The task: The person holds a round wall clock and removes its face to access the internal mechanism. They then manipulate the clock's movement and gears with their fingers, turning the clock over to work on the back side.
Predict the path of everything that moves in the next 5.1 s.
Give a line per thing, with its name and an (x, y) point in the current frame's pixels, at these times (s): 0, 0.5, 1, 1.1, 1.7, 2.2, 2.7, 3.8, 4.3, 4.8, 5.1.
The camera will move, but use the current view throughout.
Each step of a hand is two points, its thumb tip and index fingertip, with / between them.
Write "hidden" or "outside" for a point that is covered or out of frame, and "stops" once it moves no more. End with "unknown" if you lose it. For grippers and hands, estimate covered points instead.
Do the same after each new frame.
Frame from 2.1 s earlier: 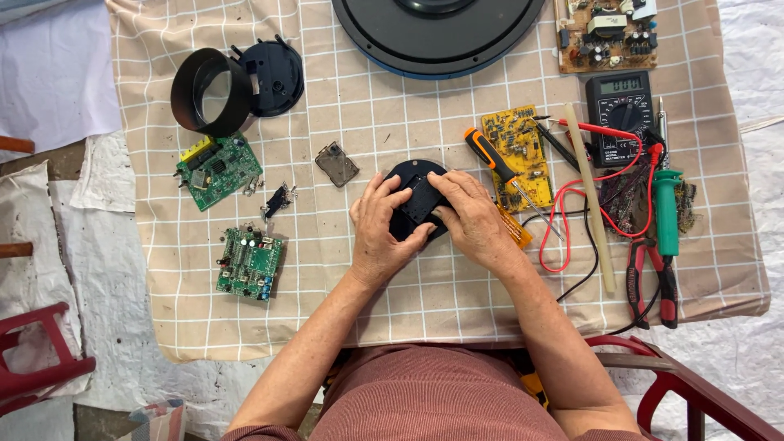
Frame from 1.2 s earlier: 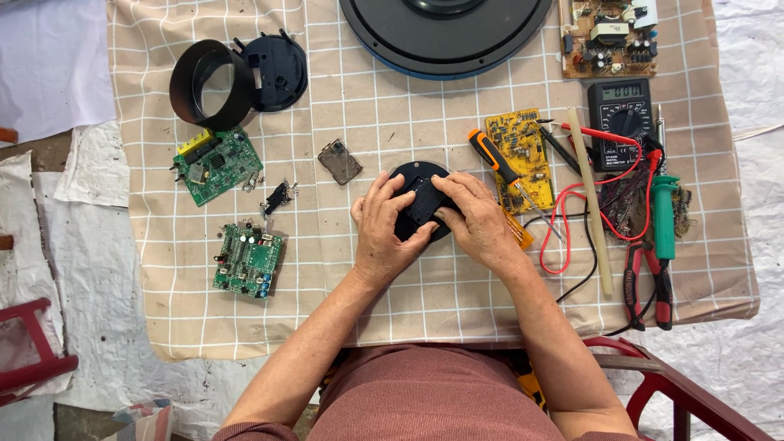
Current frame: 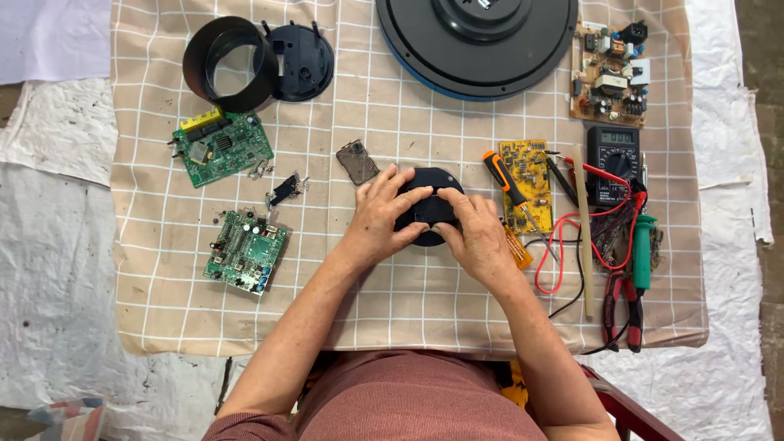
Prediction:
left hand: (426, 228)/(429, 190) (420, 225)/(421, 186) (418, 228)/(412, 183) (419, 228)/(412, 184) (419, 228)/(411, 186) (415, 228)/(411, 187) (416, 226)/(411, 189) (409, 219)/(413, 191) (407, 220)/(411, 190) (409, 219)/(413, 190) (414, 227)/(415, 185)
right hand: (439, 226)/(441, 191) (432, 227)/(436, 194) (428, 223)/(424, 190) stops

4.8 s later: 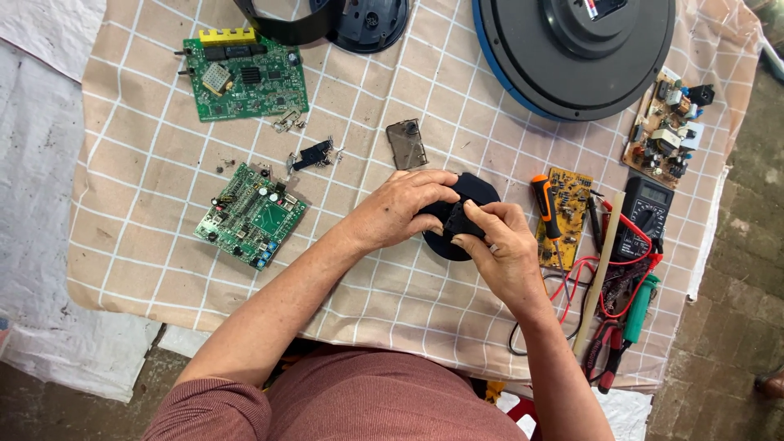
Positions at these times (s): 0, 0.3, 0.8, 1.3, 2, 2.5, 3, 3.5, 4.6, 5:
round black plastic base plate: (459, 217) (459, 218) (468, 220) (475, 222) (483, 222) (486, 218) (487, 209) (483, 206) (470, 225) (467, 226)
left hand: (444, 228)/(457, 199) (452, 242)/(465, 197) (454, 234)/(470, 203) (460, 236)/(476, 206) (471, 238)/(478, 205) (475, 237)/(483, 202) (472, 232)/(483, 200) (474, 224)/(481, 194) (448, 243)/(470, 208) (447, 241)/(470, 207)
right hand: (457, 237)/(468, 203) (458, 237)/(466, 203) (471, 241)/(498, 215) (471, 244)/(497, 215) (478, 242)/(502, 215) (481, 243)/(510, 214) (488, 234)/(510, 210) (480, 236)/(501, 212) (473, 245)/(494, 217) (468, 248)/(492, 216)

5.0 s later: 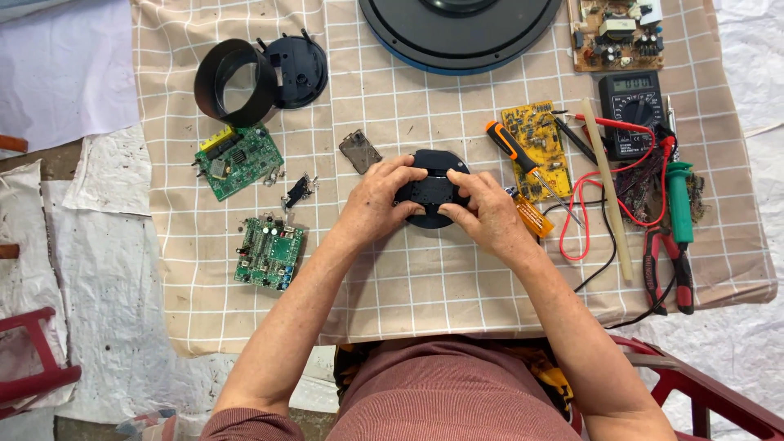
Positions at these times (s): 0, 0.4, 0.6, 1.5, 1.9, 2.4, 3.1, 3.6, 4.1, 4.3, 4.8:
small rectangular black plastic cover: (434, 191) (434, 194) (436, 195) (448, 197) (440, 197) (450, 199) (485, 166) stops
left hand: (422, 210)/(425, 172) (427, 217)/(421, 181) (430, 220)/(417, 183) (418, 235)/(400, 203) (414, 233)/(401, 207) (409, 232)/(401, 207) (409, 229)/(401, 205) (421, 222)/(417, 196) (418, 221)/(415, 191) (419, 222)/(416, 194) (435, 210)/(433, 175)
right hand: (444, 209)/(449, 172) (447, 209)/(452, 175) (447, 209)/(454, 179) (478, 221)/(487, 196) (432, 225)/(453, 171) (440, 223)/(449, 168) (482, 187)/(483, 139) (448, 206)/(445, 169) (445, 205)/(442, 171) (449, 205)/(449, 165) (464, 204)/(466, 185)

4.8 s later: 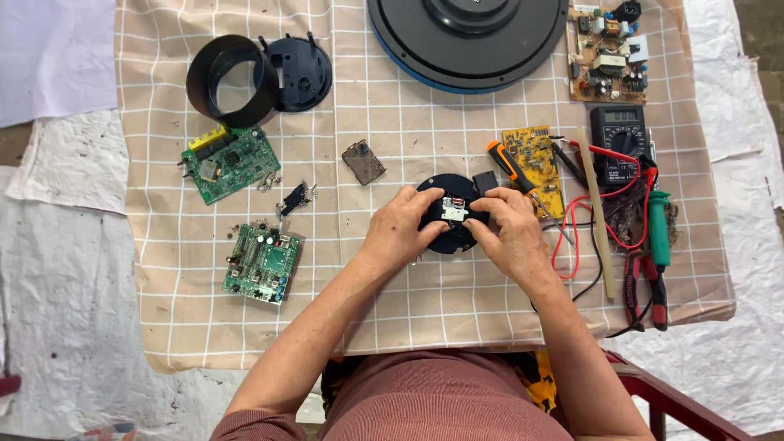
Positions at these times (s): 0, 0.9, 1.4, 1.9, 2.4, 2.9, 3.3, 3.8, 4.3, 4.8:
left hand: (443, 226)/(443, 192) (448, 222)/(452, 196) (453, 223)/(461, 198) (449, 222)/(457, 197) (451, 222)/(462, 197) (454, 227)/(467, 203) (456, 224)/(465, 190) (468, 233)/(463, 199) (464, 217)/(459, 204) (456, 206)/(458, 198)
right hand: (470, 221)/(473, 203) (471, 221)/(477, 207) (487, 220)/(486, 201) (485, 218)/(484, 205) (495, 205)/(490, 196) (468, 216)/(466, 193) (473, 209)/(474, 186) (481, 209)/(480, 197) (483, 209)/(487, 201) (483, 218)/(485, 213)

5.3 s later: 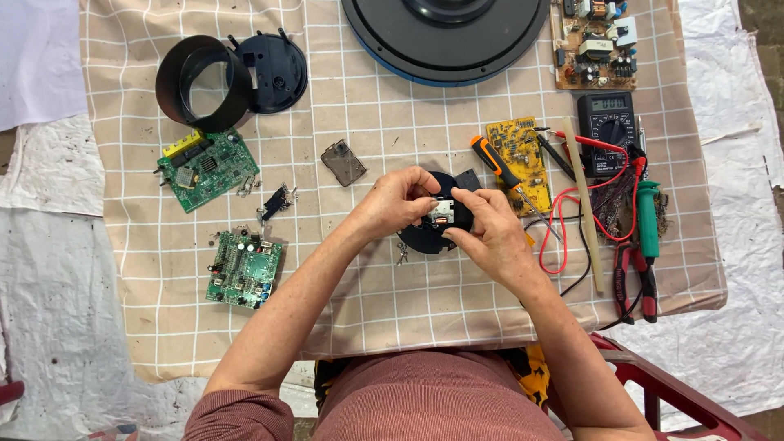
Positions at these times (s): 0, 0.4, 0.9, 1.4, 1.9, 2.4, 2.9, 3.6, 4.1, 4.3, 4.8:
small white mechanism with copper coil: (442, 212) (439, 196) (439, 205) (442, 213) stops
left hand: (433, 206)/(436, 192) (426, 193)/(430, 182) (424, 206)/(424, 200) (408, 214)/(407, 203) (412, 224)/(411, 205) (420, 232)/(414, 202) (418, 233)/(413, 202) (424, 227)/(420, 199) (424, 221)/(426, 200) (423, 220)/(429, 200) (424, 224)/(425, 205)
right hand: (452, 230)/(456, 191) (454, 218)/(461, 189) (439, 222)/(456, 199) (447, 227)/(453, 200) (447, 225)/(448, 197) (451, 226)/(450, 197) (450, 226)/(450, 198) (447, 228)/(447, 201) (441, 229)/(443, 204) (441, 227)/(444, 204) (446, 227)/(450, 202)

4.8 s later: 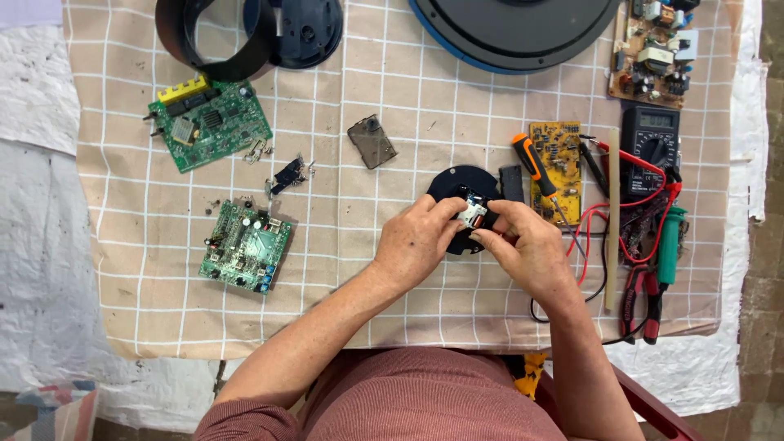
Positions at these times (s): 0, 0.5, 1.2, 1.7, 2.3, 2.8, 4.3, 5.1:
small rectangular black plastic cover: (511, 184) (514, 188) (512, 186) (512, 205) (476, 212) (474, 211) (476, 213) (525, 218)
left hand: (459, 224)/(463, 204) (430, 239)/(429, 216) (426, 242)/(426, 229) stops
right hand: (480, 229)/(489, 204) (528, 219)/(529, 175) (517, 210)/(511, 158) (501, 231)/(528, 177) (464, 234)/(486, 185) (463, 232)/(483, 184) (466, 237)/(485, 188) (548, 239)/(515, 194)

